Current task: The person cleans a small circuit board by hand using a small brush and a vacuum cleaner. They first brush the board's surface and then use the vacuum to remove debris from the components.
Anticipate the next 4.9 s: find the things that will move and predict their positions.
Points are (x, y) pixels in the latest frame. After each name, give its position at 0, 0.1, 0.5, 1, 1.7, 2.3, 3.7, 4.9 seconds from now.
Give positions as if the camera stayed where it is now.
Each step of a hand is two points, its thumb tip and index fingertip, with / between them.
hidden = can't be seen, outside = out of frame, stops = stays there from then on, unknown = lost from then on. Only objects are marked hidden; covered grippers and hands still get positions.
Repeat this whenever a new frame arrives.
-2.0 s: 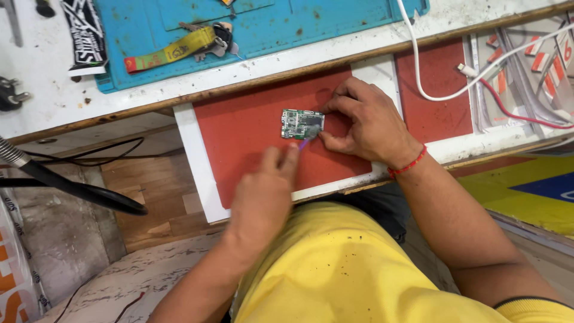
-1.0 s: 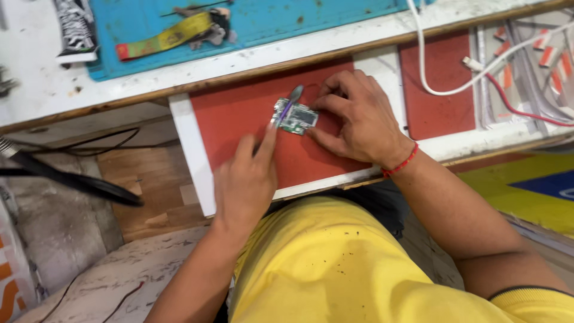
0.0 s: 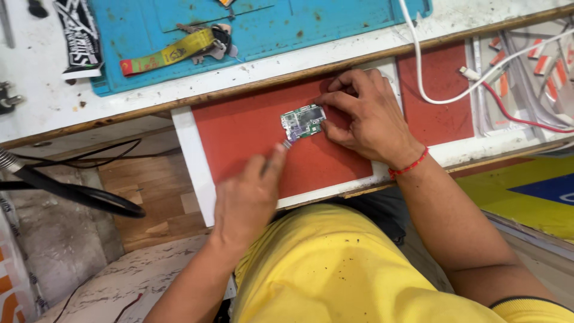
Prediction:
purple and teal toothbrush: (286, 144) (280, 139) (281, 147) (274, 131) (281, 147) (266, 133) (274, 140) (279, 148)
left hand: (263, 172)/(281, 144) (260, 169)/(272, 141) (256, 177)/(274, 149) (256, 165)/(266, 138) (256, 172)/(267, 143) (251, 167)/(258, 141) (255, 172)/(267, 144) (258, 169)/(271, 150)

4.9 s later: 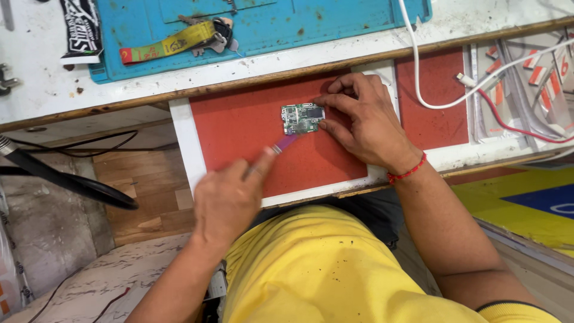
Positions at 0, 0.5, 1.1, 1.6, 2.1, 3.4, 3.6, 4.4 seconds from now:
purple and teal toothbrush: (277, 149) (259, 130) (398, 117) (343, 107) (313, 115) (330, 102) (332, 97) (319, 120)
left hand: (255, 169)/(269, 151) (249, 152)/(251, 134) (309, 144)/(297, 113) (308, 135)/(293, 107) stops
right hand: (324, 126)/(317, 102) (326, 127)/(321, 104) (391, 129)/(396, 115) (362, 143)/(345, 101) (337, 144)/(315, 113) (353, 138)/(328, 108) (354, 135)/(332, 103) (350, 133)/(326, 106)

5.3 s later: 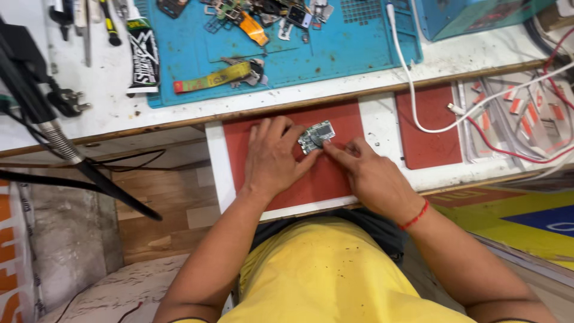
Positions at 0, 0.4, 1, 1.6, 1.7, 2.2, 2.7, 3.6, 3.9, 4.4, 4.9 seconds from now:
purple and teal toothbrush: (323, 144) (331, 129) (324, 145) (327, 139) (328, 133) (334, 127) (326, 135) (324, 140) (331, 126) (330, 123) (318, 139)
left hand: (316, 154)/(304, 130) (317, 154)/(304, 131) (318, 154)/(306, 131) (316, 151)/(305, 130) (317, 153)/(305, 131) (319, 152)/(305, 133) (319, 151)/(305, 131) (318, 150)/(305, 129) (319, 150)/(304, 130) (318, 152)/(300, 115) (315, 155)/(303, 116)
right hand: (354, 164)/(330, 137) (351, 160)/(329, 135) (353, 163)/(330, 137) (354, 167)/(335, 135) (350, 159)/(332, 128) (354, 157)/(334, 129) (350, 162)/(331, 134) (351, 161)/(333, 132) (350, 154)/(335, 127) (348, 156)/(330, 130) (350, 165)/(325, 141)

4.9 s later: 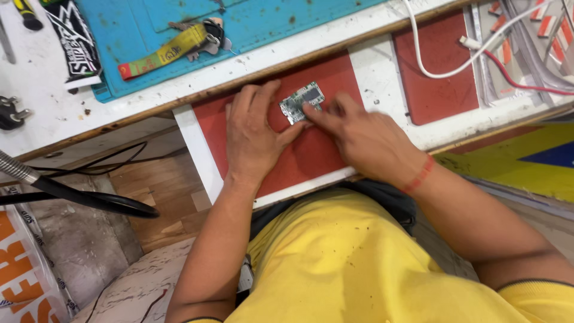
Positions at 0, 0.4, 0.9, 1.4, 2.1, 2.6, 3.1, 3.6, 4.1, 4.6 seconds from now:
purple and teal toothbrush: (303, 108) (304, 115) (305, 101) (320, 87) (333, 87) (317, 85) (313, 100) (305, 111) (303, 112) (310, 97)
left hand: (302, 127)/(280, 84) (302, 126)/(274, 82) (305, 127)/(282, 106) stops
right hand: (343, 133)/(311, 109) (341, 134)/(302, 107) (338, 123)/(314, 92) (345, 121)/(324, 92) (351, 117)/(332, 88) (344, 122)/(318, 93) (343, 130)/(319, 104) (342, 132)/(315, 102) (343, 129)/(314, 101) (340, 125)/(314, 97)

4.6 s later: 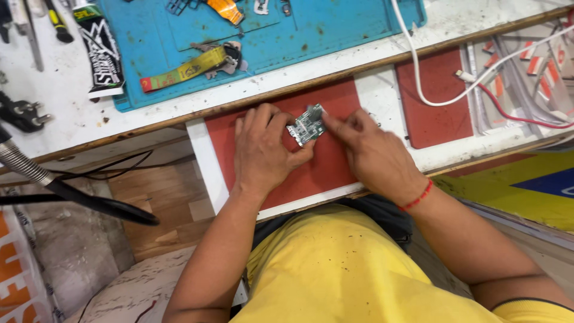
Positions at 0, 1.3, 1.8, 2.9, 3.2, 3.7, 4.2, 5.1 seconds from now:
purple and teal toothbrush: (321, 117) (315, 135) (344, 110) (369, 118) (397, 133) stops
black air nozzle wand with hose: (19, 161) (19, 161) (19, 161) (27, 87) (225, 156) (211, 200) (216, 152) (217, 154)
left hand: (309, 143)/(291, 126) (309, 145)/(291, 121) (314, 151)/(294, 127) (54, 122)/(16, 103) (209, 177)/(188, 160) (265, 167)/(263, 147) (269, 129)/(268, 117) (270, 123)/(266, 116)
right hand: (345, 144)/(322, 116) (352, 154)/(324, 126) (370, 143)/(349, 111) (317, 142)/(332, 100) (292, 142)/(288, 114) (294, 189)/(284, 153) (329, 131)/(321, 108) (328, 128)/(321, 106)

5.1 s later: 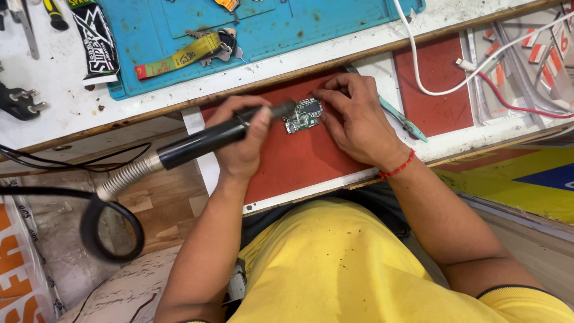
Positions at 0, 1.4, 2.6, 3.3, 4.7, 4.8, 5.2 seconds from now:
left hand: (263, 110)/(260, 102) (280, 121)/(274, 111) (277, 112)/(268, 101) (279, 118)/(270, 105) (283, 116)/(275, 105) (283, 118)/(276, 106) (290, 120)/(279, 106)

